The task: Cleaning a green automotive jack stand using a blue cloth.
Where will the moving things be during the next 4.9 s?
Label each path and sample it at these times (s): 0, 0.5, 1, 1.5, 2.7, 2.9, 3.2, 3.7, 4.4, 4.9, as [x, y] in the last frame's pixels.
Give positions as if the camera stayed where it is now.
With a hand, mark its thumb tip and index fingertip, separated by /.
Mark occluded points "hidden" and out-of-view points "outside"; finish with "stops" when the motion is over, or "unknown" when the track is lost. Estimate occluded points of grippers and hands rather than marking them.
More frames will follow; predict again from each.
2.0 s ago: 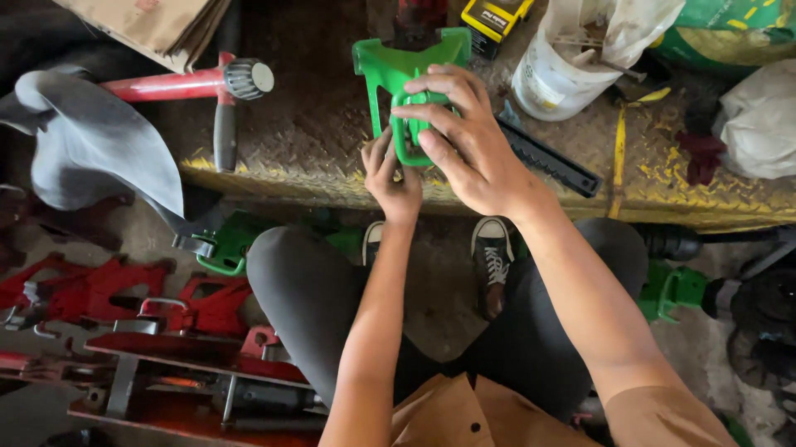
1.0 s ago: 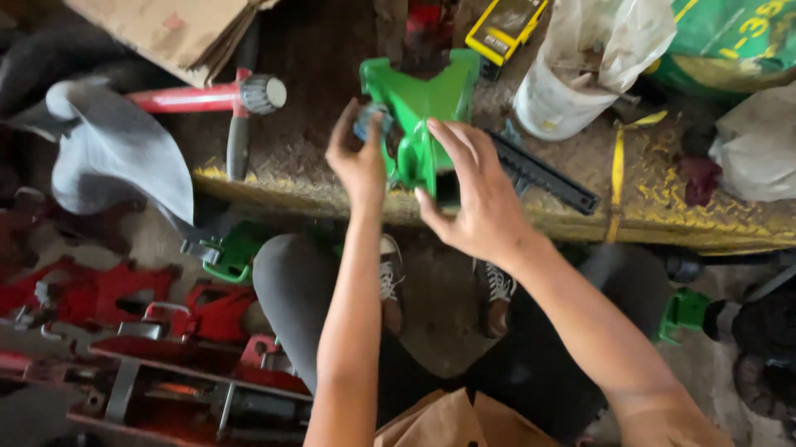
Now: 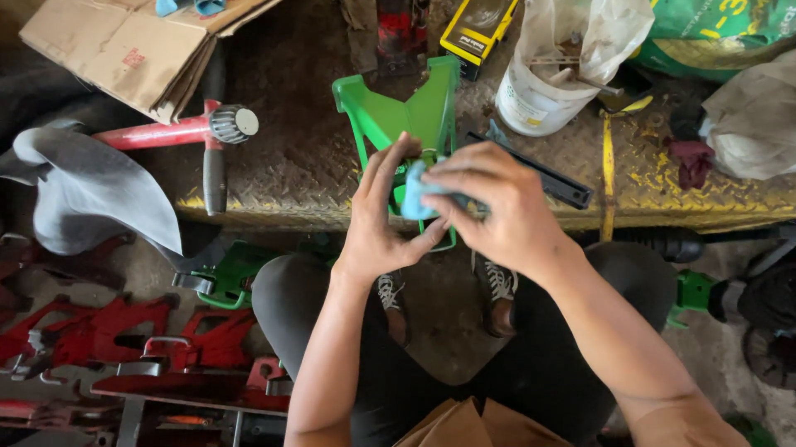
green jack stand: [408, 139] [405, 139] [404, 129] [405, 135] [390, 130] [383, 133] [382, 126] [387, 120] [394, 124] [405, 125]
small blue cloth: [425, 192] [440, 178] [438, 155] [429, 177] [448, 176] [423, 182] [422, 167] hidden hidden hidden
left hand: [440, 217]/[404, 132] [450, 219]/[395, 127] [465, 219]/[400, 133] [467, 225]/[408, 140] [419, 127]/[409, 95] [409, 120]/[400, 92] [399, 106]/[393, 85] [407, 109]/[399, 87] [412, 114]/[403, 89] [415, 114]/[408, 90]
right hand: [426, 207]/[425, 185] [463, 181]/[457, 158] [450, 173]/[441, 127] [447, 182]/[427, 177] [437, 189]/[449, 183] [426, 193]/[434, 187] [431, 176]/[430, 165] [408, 181]/[407, 173] [381, 202]/[376, 183] [393, 208]/[388, 194]

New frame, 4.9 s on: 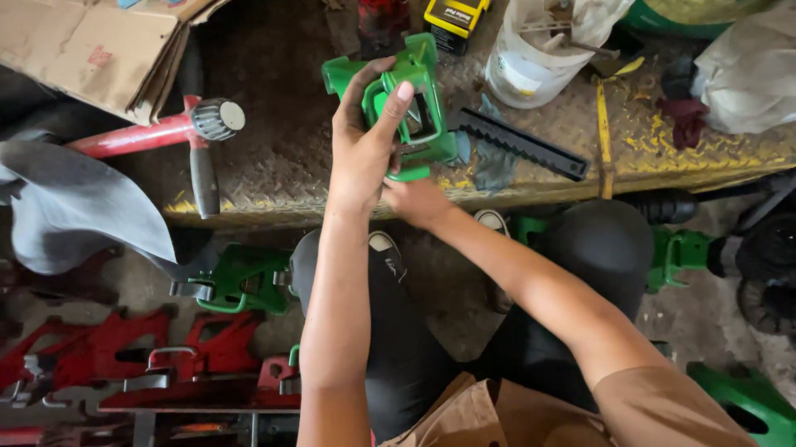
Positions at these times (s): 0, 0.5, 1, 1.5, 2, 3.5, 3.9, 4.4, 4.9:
green jack stand: [394, 104] [403, 105] [412, 102] [412, 97] [412, 100] [412, 112] [410, 106] [400, 116] [398, 111]
small blue cloth: hidden [455, 134] [454, 160] [445, 159] [440, 130] [453, 48] [435, 57] [424, 81] [395, 160]
left hand: [405, 92]/[393, 67] [408, 84]/[395, 61] [408, 82]/[396, 60] [411, 89]/[396, 65] [415, 98]/[400, 74] [454, 165]/[413, 114] [460, 172]/[415, 119] [454, 186]/[402, 131] [444, 188]/[336, 136]
right hand: [384, 194]/[378, 180] [446, 146]/[457, 130] [441, 163]/[452, 148] [434, 159]/[444, 150] [440, 147]/[437, 129] [455, 59]/[465, 33] [441, 63]/[444, 45] [433, 95]/[434, 75] [399, 165]/[386, 150]

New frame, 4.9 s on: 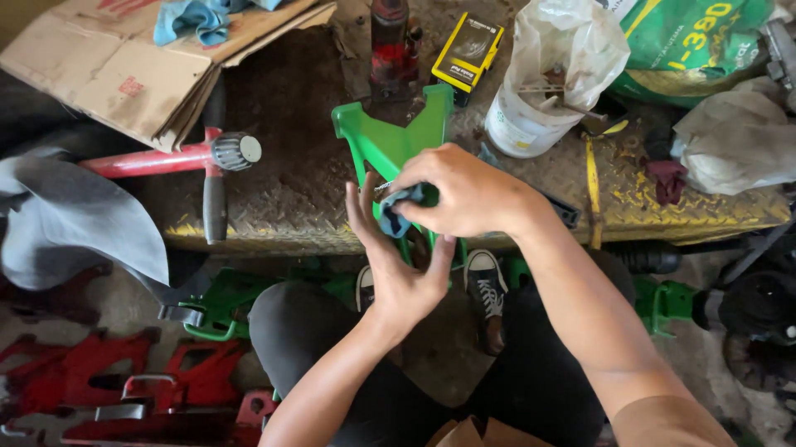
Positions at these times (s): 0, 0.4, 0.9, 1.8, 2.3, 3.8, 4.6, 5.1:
green jack stand: [405, 168] [409, 170] [414, 179] [420, 172] [417, 173] [438, 166] [430, 169] [425, 166]
small blue cloth: [400, 210] [392, 205] [394, 205] [399, 212] [385, 197] hidden [388, 254] [379, 234]
left hand: [446, 238]/[348, 188] [379, 202]/[388, 188] [386, 210]/[400, 198] [387, 193]/[396, 182] [394, 192]/[393, 180] [424, 239]/[405, 190] [398, 252]/[389, 240] [380, 232]/[382, 216]
right hand: [404, 215]/[393, 200] [397, 212]/[382, 176] [422, 301]/[412, 225] [437, 285]/[445, 266] [433, 284]/[427, 248] [429, 243]/[379, 215] [413, 272]/[389, 219] [410, 269]/[397, 218]

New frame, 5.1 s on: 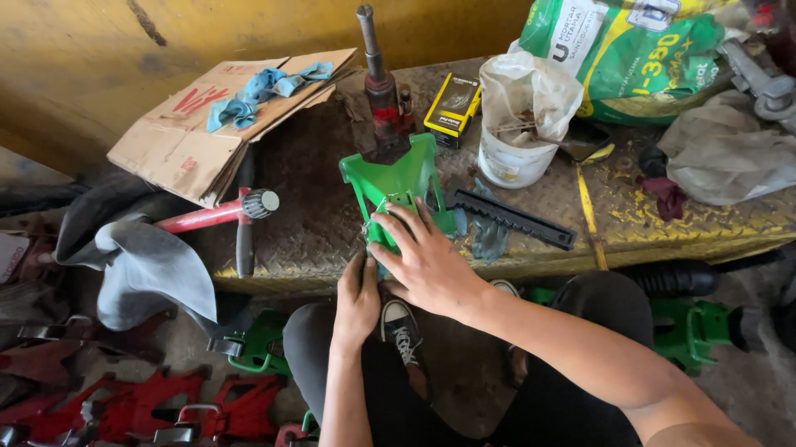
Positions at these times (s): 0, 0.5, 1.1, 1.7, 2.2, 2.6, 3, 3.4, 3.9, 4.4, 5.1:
green jack stand: [398, 201] [399, 202] [408, 207] [409, 222] [407, 224] [406, 225] [406, 227] [409, 225] [406, 225] [410, 227] [410, 230]
small blue cloth: [372, 263] [374, 259] [457, 177] [422, 256] [423, 318] [416, 267] [423, 292] [412, 273] [433, 194] [452, 161] [411, 207]
left hand: [371, 261]/[375, 249] [373, 270]/[361, 246] [450, 269]/[418, 224] [456, 319]/[399, 231] [447, 308]/[395, 232] [451, 322]/[398, 232] [455, 317]/[400, 237] [457, 322]/[397, 239] [464, 300]/[397, 230] [467, 303]/[407, 230] [458, 313]/[425, 248]
right hand: [390, 288]/[375, 243] [391, 275]/[363, 240] [460, 190]/[457, 142] [434, 272]/[419, 255] [447, 327]/[428, 319] [415, 295]/[409, 266] [445, 309]/[429, 296] [436, 277]/[422, 273] [444, 206]/[439, 195] [459, 167]/[459, 161] [429, 205]/[424, 197]

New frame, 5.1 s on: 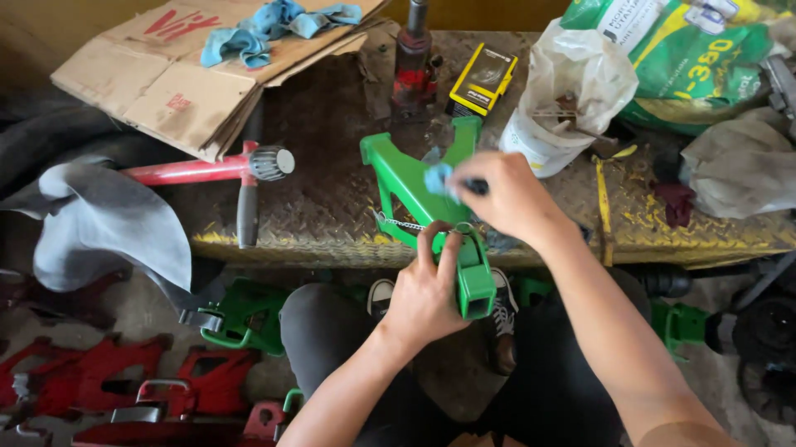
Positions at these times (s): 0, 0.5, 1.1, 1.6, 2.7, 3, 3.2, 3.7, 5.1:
small blue cloth: [439, 180] [358, 156] [459, 151] [478, 136] [481, 168] [478, 163] [472, 155] [475, 173] [468, 224]
left hand: [477, 299]/[453, 229] [476, 300]/[456, 228] [475, 307]/[457, 225] [475, 299]/[457, 225] [469, 304]/[454, 228] [468, 296]/[450, 229] [471, 295]/[452, 233] [474, 288]/[450, 227] [474, 282]/[448, 223]
right hand: [461, 180]/[456, 171] [371, 163]/[363, 156] [471, 166]/[466, 155] [484, 159]/[485, 153] [477, 195]/[478, 172] [477, 192]/[476, 171] [478, 180]/[476, 161] [471, 193]/[474, 174] [458, 233]/[461, 225]

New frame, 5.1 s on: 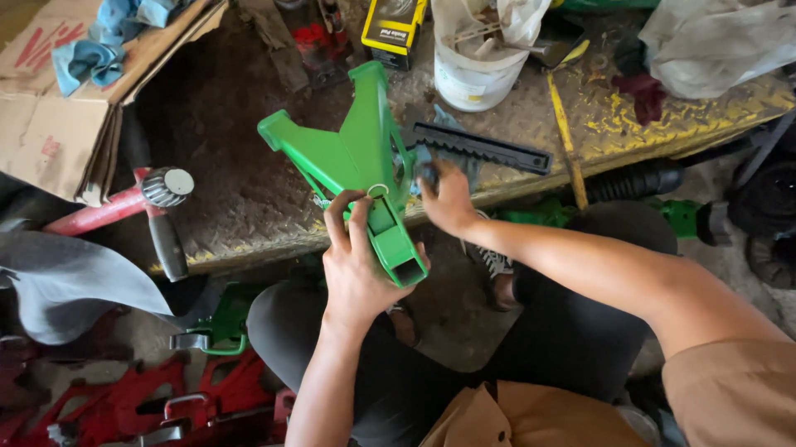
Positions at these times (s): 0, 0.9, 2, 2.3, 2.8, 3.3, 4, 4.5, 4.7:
green jack stand: [353, 169] [352, 170] [361, 174] [366, 178] [357, 177] [364, 176] [359, 174] [325, 172] [304, 207]
small blue cloth: [424, 169] [420, 176] [417, 204] [413, 204] [430, 244] [425, 234] [420, 224] [409, 171] [391, 177]
left hand: [420, 246]/[365, 195] [415, 248]/[361, 195] [422, 263]/[360, 202] [435, 293]/[375, 203] [422, 279]/[371, 201] [439, 307]/[380, 191] [432, 286]/[376, 189] [404, 235]/[344, 191] [288, 211]/[235, 194]
right hand: [415, 182]/[417, 172] [412, 185]/[419, 174] [407, 211]/[415, 201] [410, 225]/[411, 208] [426, 246]/[421, 237] [424, 239]/[403, 239] [418, 198]/[395, 194] [403, 177]/[401, 173] [376, 188]/[383, 174]

